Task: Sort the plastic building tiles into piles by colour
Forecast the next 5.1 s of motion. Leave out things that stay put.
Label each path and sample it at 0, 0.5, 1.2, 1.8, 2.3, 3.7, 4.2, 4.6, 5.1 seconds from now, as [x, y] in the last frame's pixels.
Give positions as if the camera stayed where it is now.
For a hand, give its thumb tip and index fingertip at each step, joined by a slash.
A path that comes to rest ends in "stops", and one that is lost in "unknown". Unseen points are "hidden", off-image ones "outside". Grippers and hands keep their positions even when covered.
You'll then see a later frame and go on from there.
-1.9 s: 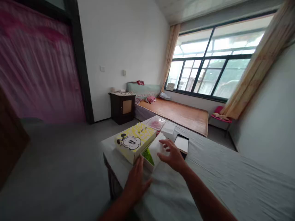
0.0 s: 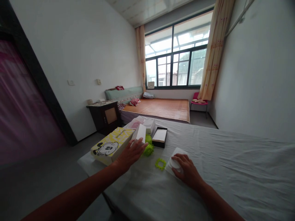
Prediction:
white plastic insert tray: [176, 161] [188, 148] [180, 161] [182, 164] [182, 137] [180, 127] stops
small white open box: [140, 136] [155, 138] [178, 165] [179, 164] [177, 139] [179, 128] stops
bunch of green tiles: [148, 147] [141, 154] stops
small black box: [159, 139] [159, 139] [159, 139] [159, 139] [159, 139] [166, 144] [168, 143] [167, 141] [142, 137]
white card: [160, 134] [160, 134] [160, 134] [160, 134] [160, 134] [172, 133] [170, 137] [176, 130] [190, 144]
bunch of white lattice tiles: hidden hidden hidden hidden hidden [166, 142] [169, 143] [167, 141] [143, 136]
left hand: [137, 152]/[150, 148] [152, 152]/[153, 138] [167, 167]/[167, 150] [158, 147]/[163, 140] [158, 150]/[165, 147] [165, 150]/[158, 138] [172, 156]/[164, 138] [166, 154]/[157, 137] [137, 149]/[137, 133]
right hand: [176, 169]/[172, 159] [187, 154]/[189, 146] [180, 165]/[177, 155] [183, 184]/[179, 155] [182, 142]/[179, 132] [178, 134]/[176, 132] [174, 136]/[172, 134] [182, 130]/[181, 129] [204, 145]/[204, 144]

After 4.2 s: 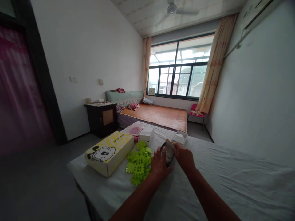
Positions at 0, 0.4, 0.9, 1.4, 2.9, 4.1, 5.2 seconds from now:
small black box: [167, 153] [167, 151] [142, 145] [143, 141] [179, 165] [184, 140] [187, 141]
white card: [170, 147] [177, 141] [190, 158] [189, 160] [178, 165] [184, 139] [187, 140]
bunch of white lattice tiles: [168, 154] [166, 152] [143, 144] [146, 161] [147, 163] stops
white box lid: [147, 133] [147, 133] [147, 133] [147, 133] [147, 133] [147, 133] [173, 145]
left hand: [171, 168]/[164, 148] [165, 166]/[156, 146] [137, 158]/[139, 140] [135, 157]/[149, 151] [169, 183]/[165, 160] [167, 168]/[172, 166] [147, 146]/[143, 138]
right hand: [175, 147]/[173, 145] [184, 142]/[183, 141] [205, 160]/[204, 159] [203, 162]/[203, 161] [179, 177]/[176, 177] [183, 142]/[181, 136] [173, 153]/[178, 144]

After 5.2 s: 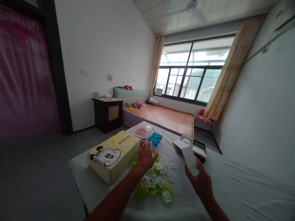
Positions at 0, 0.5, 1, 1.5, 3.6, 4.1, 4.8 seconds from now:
white box lid: [186, 155] [191, 163] [191, 166] [189, 169] [193, 176] [203, 169] [198, 186]
white box base: [154, 142] [158, 141] [162, 137] [147, 143] [189, 198] [190, 190] [191, 199]
bunch of blue tiles: [155, 139] [159, 139] [164, 134] [154, 159] [159, 171] stops
left hand: [157, 152]/[152, 143] [161, 148]/[149, 138] [159, 143]/[153, 128] [139, 162]/[152, 151] [186, 201]/[176, 169] [181, 197]/[177, 170] [179, 199]/[183, 176]
right hand: [187, 166]/[194, 156] [195, 176]/[201, 166] [194, 179]/[199, 166] [194, 184]/[197, 168] [210, 195]/[193, 174] [214, 184]/[214, 168] [202, 208]/[217, 185]

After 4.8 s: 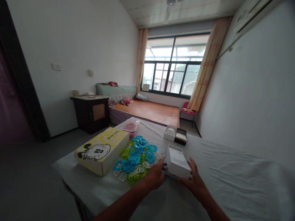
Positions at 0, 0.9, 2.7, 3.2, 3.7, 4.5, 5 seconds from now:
white box lid: [178, 162] [160, 130] stops
white box base: [172, 173] [159, 137] stops
clear plastic container: [130, 130] [130, 130] [129, 130] [128, 128] [134, 126] [135, 133] [140, 130]
clear plastic lid: [130, 126] [130, 126] hidden [143, 126] [172, 151] [173, 151] [174, 151]
bunch of red tiles: [130, 128] [130, 128] [129, 129] [129, 129] [133, 127] [136, 135] [144, 150]
left hand: [163, 175]/[166, 157] [152, 137]/[154, 128] [125, 126]/[124, 127] [125, 123]/[125, 123] [128, 125]/[128, 124] [138, 131]/[137, 128] unknown
right hand: [180, 177]/[191, 159] [159, 140]/[163, 134] unknown

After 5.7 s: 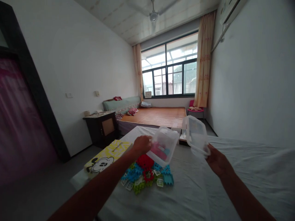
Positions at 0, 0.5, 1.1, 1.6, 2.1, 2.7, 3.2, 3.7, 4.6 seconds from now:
clear plastic container: [163, 147] [190, 179] [188, 178] [207, 140] [204, 141] [200, 142] stops
clear plastic lid: [197, 136] [190, 163] [187, 166] [207, 135] [204, 136] [200, 137] stops
yellow cartoon shoebox lid: [107, 158] [107, 158] [107, 158] [107, 158] [107, 158] [106, 160] [103, 163] [110, 145] [201, 153]
white shoebox base: hidden hidden hidden hidden hidden hidden [85, 184] [85, 184] [121, 148]
bunch of grey tiles: hidden hidden hidden hidden hidden hidden hidden [94, 171] [124, 147]
left hand: [150, 142]/[151, 141] [173, 161]/[177, 170] [178, 167]/[177, 165] [181, 165]/[180, 155] [130, 158]/[133, 152] [94, 157]/[96, 164] [92, 164]/[96, 162] [96, 153]/[103, 148] [118, 141]/[120, 137]
right hand: [207, 147]/[205, 144] [207, 174]/[206, 171] [202, 175]/[199, 171] [216, 144]/[221, 140] unknown

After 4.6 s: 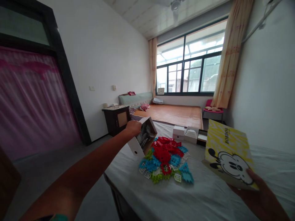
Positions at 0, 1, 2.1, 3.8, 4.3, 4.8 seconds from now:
yellow cartoon shoebox lid: [229, 155] [231, 154] [227, 156] [280, 155] [267, 143] [266, 147]
white shoebox base: [142, 138] [160, 123] [154, 118] [267, 177] [263, 157] [265, 161]
bunch of grey tiles: [145, 138] [167, 145] [161, 147] stops
left hand: [139, 131]/[140, 128] [159, 123]/[160, 122] [153, 123]/[158, 119] [229, 164]/[225, 158] unknown
right hand: [246, 171]/[240, 163] [250, 174]/[242, 166] [245, 174]/[238, 167] outside [288, 150]/[279, 152] [241, 148]/[236, 144]

